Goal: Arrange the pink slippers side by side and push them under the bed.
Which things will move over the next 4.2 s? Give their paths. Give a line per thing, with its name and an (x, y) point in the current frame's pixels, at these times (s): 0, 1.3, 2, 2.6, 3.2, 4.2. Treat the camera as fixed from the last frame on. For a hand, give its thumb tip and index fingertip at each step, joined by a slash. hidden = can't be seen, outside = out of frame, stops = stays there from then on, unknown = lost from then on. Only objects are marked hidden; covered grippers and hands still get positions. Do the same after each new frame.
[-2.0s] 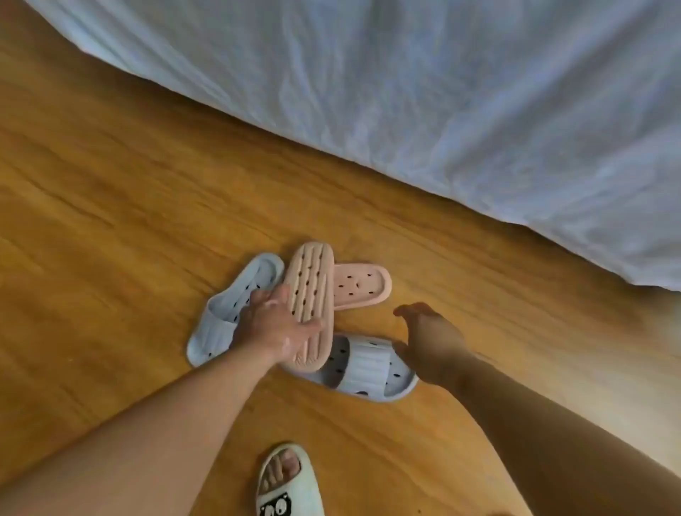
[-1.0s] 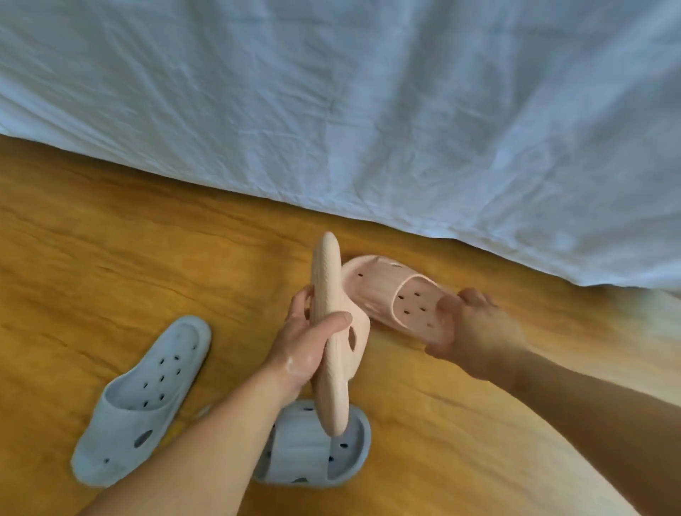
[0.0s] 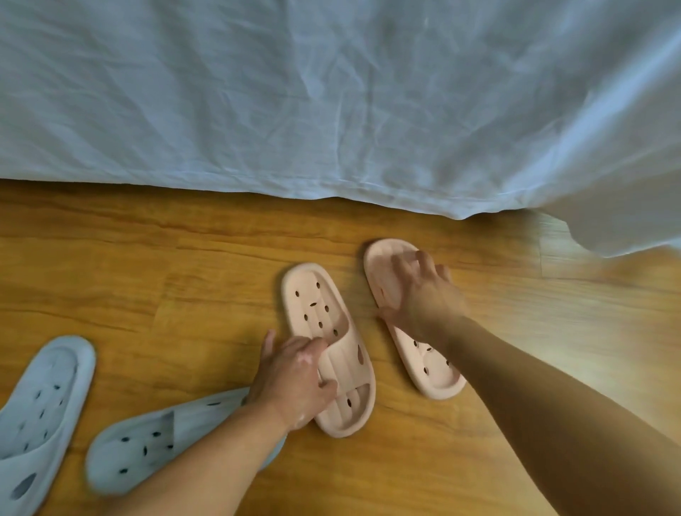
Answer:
pink slipper: (329, 349) (386, 321) (401, 302) (416, 312) (464, 328) (470, 284)
pink slipper: (415, 319) (435, 354) (415, 371) (414, 380) (407, 341) (413, 277)
left hand: (338, 379)/(333, 347) (395, 349)/(363, 273) (361, 353)/(381, 315) (449, 418)/(423, 380) (402, 381)/(378, 310) (412, 298)/(388, 246)
right hand: (377, 311)/(395, 256) (437, 327)/(473, 289) (431, 339)/(438, 281) (450, 356)/(427, 287) (451, 376)/(510, 312) (448, 304)/(511, 269)

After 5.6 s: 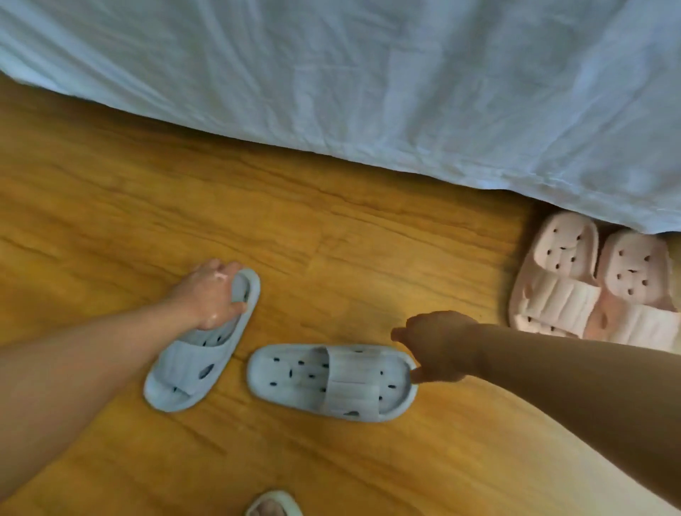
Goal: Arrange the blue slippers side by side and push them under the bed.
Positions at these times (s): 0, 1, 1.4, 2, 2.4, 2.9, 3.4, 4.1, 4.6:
blue slipper: (203, 343) (325, 263) (333, 262) (340, 291) (340, 283) (366, 255) (416, 278) (411, 259) (425, 248)
blue slipper: (332, 381) (393, 340) (391, 334) (384, 327) (384, 331) (361, 330) (355, 291) (357, 250) (369, 236)
left hand: (249, 305)/(237, 264) (337, 286)/(369, 286) (326, 261)/(335, 202) (338, 279)/(346, 229) (355, 349)/(341, 311) (346, 269)/(342, 255) (344, 315)/(351, 281) (358, 283)/(343, 224) (372, 265)/(356, 207)
right hand: (408, 380)/(398, 340) (426, 351)/(374, 319) (402, 332)/(404, 264) (386, 312)/(405, 253) (365, 302)/(358, 245) (392, 277)/(406, 240) (417, 299)/(424, 273) (398, 284)/(426, 244) (412, 267)/(445, 231)

